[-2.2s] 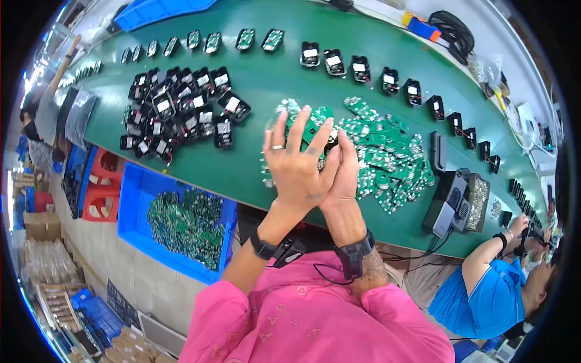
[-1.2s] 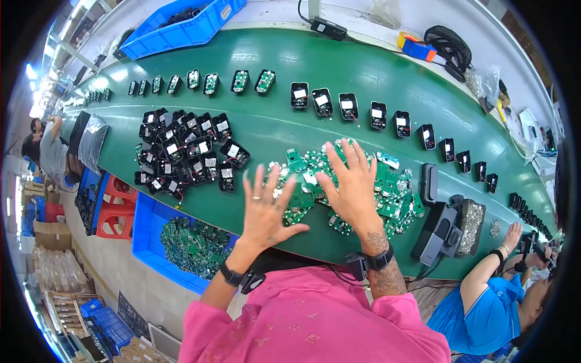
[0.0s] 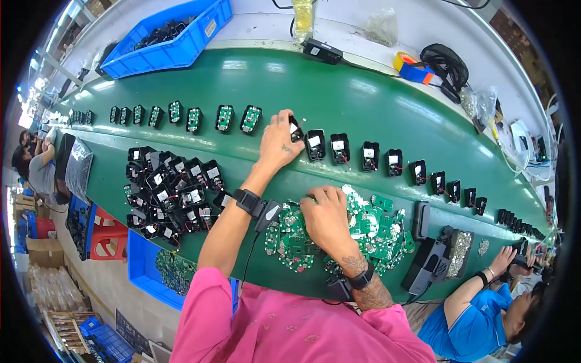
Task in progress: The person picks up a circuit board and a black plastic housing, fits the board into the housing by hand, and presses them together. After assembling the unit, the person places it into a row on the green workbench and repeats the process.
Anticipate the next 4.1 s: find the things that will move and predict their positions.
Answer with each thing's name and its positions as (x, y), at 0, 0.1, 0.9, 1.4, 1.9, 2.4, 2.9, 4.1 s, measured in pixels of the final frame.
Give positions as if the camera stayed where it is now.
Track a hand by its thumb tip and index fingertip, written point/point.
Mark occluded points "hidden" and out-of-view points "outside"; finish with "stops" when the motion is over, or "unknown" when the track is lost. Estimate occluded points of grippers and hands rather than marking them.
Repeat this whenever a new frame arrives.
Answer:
black plastic housing: (293, 129) (287, 131) (308, 199) (323, 204) (293, 209) (285, 208) (282, 217) (276, 238)
green circuit board: hidden (307, 196) (321, 216) (322, 219) (287, 222) (283, 224) (284, 235) (287, 248)
left hand: (301, 142)/(292, 112) (297, 143)/(288, 113) (318, 221)/(330, 209) (321, 223)/(322, 194) (300, 224)/(296, 193) (285, 231)/(286, 197) (286, 241)/(294, 212) (287, 252)/(292, 222)
right hand: (307, 210)/(306, 201) (317, 202)/(314, 197) (332, 215)/(335, 203) (332, 223)/(337, 212) (306, 226)/(303, 219) (301, 238)/(304, 238) (301, 246)/(305, 248) (303, 240)/(306, 247)

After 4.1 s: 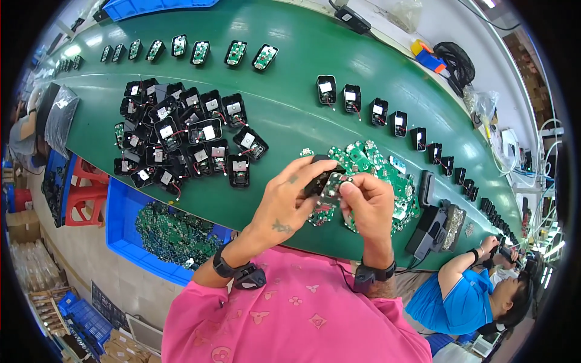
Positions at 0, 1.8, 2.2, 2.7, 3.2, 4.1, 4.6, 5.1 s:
black plastic housing: (320, 177) (319, 138) (292, 63) (277, 57) stops
black plastic housing: (326, 90) (326, 90) (326, 90) (316, 88) (329, 133) (340, 166) (339, 169) (344, 174)
green circuit board: (334, 187) (318, 139) (292, 63) (277, 56) stops
green circuit board: hidden hidden hidden (334, 174) (374, 170) (347, 194) (344, 193) (335, 179)
left hand: (316, 199)/(329, 164) (311, 146)/(309, 133) (280, 64)/(284, 56) (310, 104)/(320, 70) (330, 149)/(330, 119) (334, 187)/(351, 182) (333, 196)/(348, 181) (337, 189)/(342, 159)
right hand: (340, 183)/(341, 192) (319, 146)/(317, 128) (346, 139)/(351, 121) (345, 192)/(343, 175) (371, 173)/(369, 164) (355, 185)/(360, 186) (353, 183)/(353, 184) (346, 177)/(348, 169)

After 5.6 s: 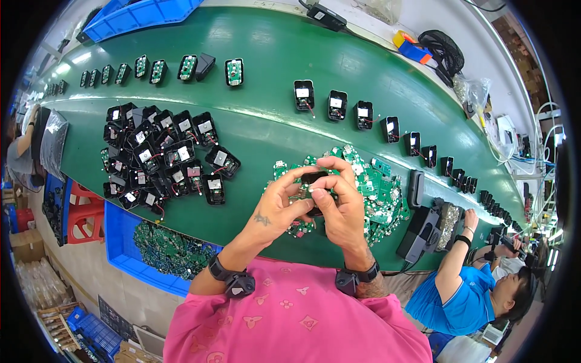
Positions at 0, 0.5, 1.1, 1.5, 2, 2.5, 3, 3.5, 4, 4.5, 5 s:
black plastic housing: (314, 184) (314, 186) (306, 167) (315, 180) (305, 175) (299, 180) (306, 176) (303, 182) (296, 178) (279, 137) (244, 74)
green circuit board: (305, 191) (305, 189) (309, 183) (313, 201) (308, 195) (310, 187) (307, 188) (303, 182) (296, 178) (279, 136) (245, 73)
left hand: (313, 199)/(315, 168) (312, 198)/(317, 171) (298, 191)/(305, 157) (298, 207)/(328, 178) (296, 201)/(318, 171) (297, 204)/(297, 165) (290, 194)/(303, 160) (293, 188)/(301, 162) (292, 174)/(295, 161) (276, 129)/(278, 121) (253, 68)/(265, 41)
right hand: (312, 193)/(312, 187) (313, 191)/(312, 182) (321, 193)/(324, 189) (319, 212)/(322, 209) (313, 200)/(317, 202) (319, 190)/(319, 187) (309, 199)/(319, 211) (306, 185)/(318, 202) (303, 179)/(300, 152) (291, 152)/(296, 128) (386, 179)/(385, 159)

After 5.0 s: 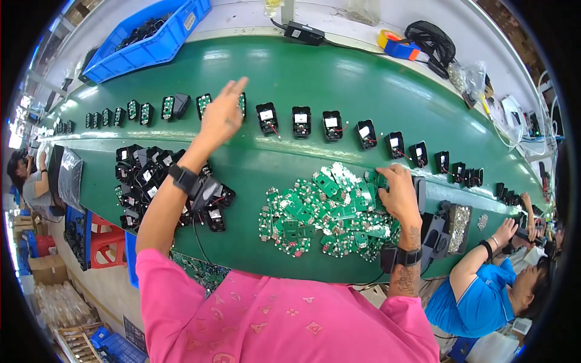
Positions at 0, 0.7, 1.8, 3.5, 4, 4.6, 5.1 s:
black plastic housing: (267, 118) (294, 172) (310, 187) (257, 208) (275, 210) (293, 187) (302, 193)
green circuit board: (376, 179) (338, 199) (309, 202) (257, 222) (278, 225) (295, 199) (322, 195)
left hand: (236, 101)/(241, 73) (293, 187)/(304, 180) (315, 216)/(303, 175) (269, 223)/(262, 191) (278, 227)/(276, 198) (297, 211)/(290, 175) (308, 211)/(311, 180)
right hand: (384, 190)/(382, 170) (352, 193)/(344, 188) (321, 198)/(327, 186) (288, 218)/(288, 217) (296, 224)/(299, 223) (311, 200)/(314, 198) (329, 191)/(333, 205)

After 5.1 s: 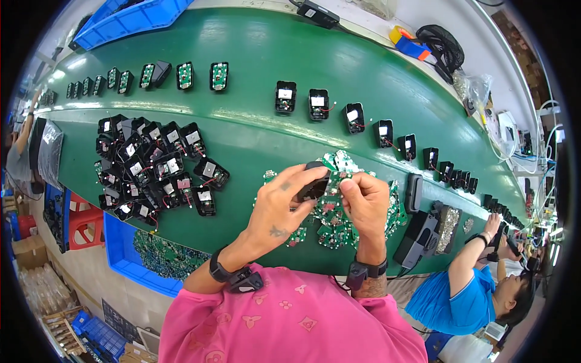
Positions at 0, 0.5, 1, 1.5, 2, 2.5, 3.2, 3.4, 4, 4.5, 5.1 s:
black plastic housing: (313, 181) (306, 172) (307, 176) (288, 159) (305, 180) (242, 79) (232, 73) stops
black plastic housing: (285, 96) (285, 96) (285, 96) (285, 96) (285, 96) (285, 96) (277, 102) (268, 130) (287, 173) (286, 184) (297, 191)
green circuit board: (334, 185) (306, 182) (307, 177) (288, 161) (261, 112) (242, 78) (232, 73) stops
green circuit board: hidden hidden hidden hidden hidden hidden (278, 172) (308, 170) (291, 190) (296, 190) (295, 187)
left hand: (311, 200)/(319, 167) (285, 187)/(299, 153) (301, 173)/(303, 156) (280, 160)/(283, 145) (305, 194)/(303, 183) (240, 75)/(243, 66) (282, 121)/(287, 82) (272, 153)/(279, 121) (291, 194)/(296, 175) (304, 209)/(283, 157) (302, 204)/(301, 169)
right hand: (336, 181)/(338, 196) (309, 190)/(313, 197) (311, 178)/(318, 163) (290, 162)/(289, 138) (295, 191)/(310, 167) (318, 177)/(322, 159) (283, 174)/(287, 170) (318, 167)/(312, 161) (304, 189)/(304, 181) (307, 190)/(313, 178) (306, 192)/(304, 184)

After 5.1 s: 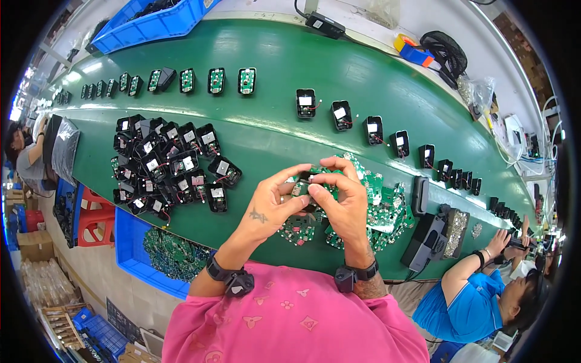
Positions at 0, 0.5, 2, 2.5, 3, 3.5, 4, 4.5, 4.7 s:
black plastic housing: (304, 184) (295, 167) (272, 168) (283, 173) (284, 162) (293, 170) (291, 162) (256, 84) (255, 82)
green circuit board: (303, 184) (302, 179) (282, 177) (303, 176) (295, 175) (294, 172) (292, 166) (256, 84) (255, 81)
left hand: (309, 200)/(309, 168) (298, 187)/(293, 151) (279, 190)/(274, 155) (290, 191)/(292, 157) (279, 179)/(280, 146) (288, 168)/(289, 155) (284, 165)/(285, 150) (254, 79)/(256, 73) (254, 81)/(255, 57)
right hand: (313, 189)/(312, 181) (318, 189)/(317, 184) (294, 185)/(299, 185) (309, 178)/(309, 184) (299, 176)/(307, 186) (299, 172)/(304, 153) (297, 167)/(297, 148) (307, 186)/(311, 170) (307, 210)/(315, 189)

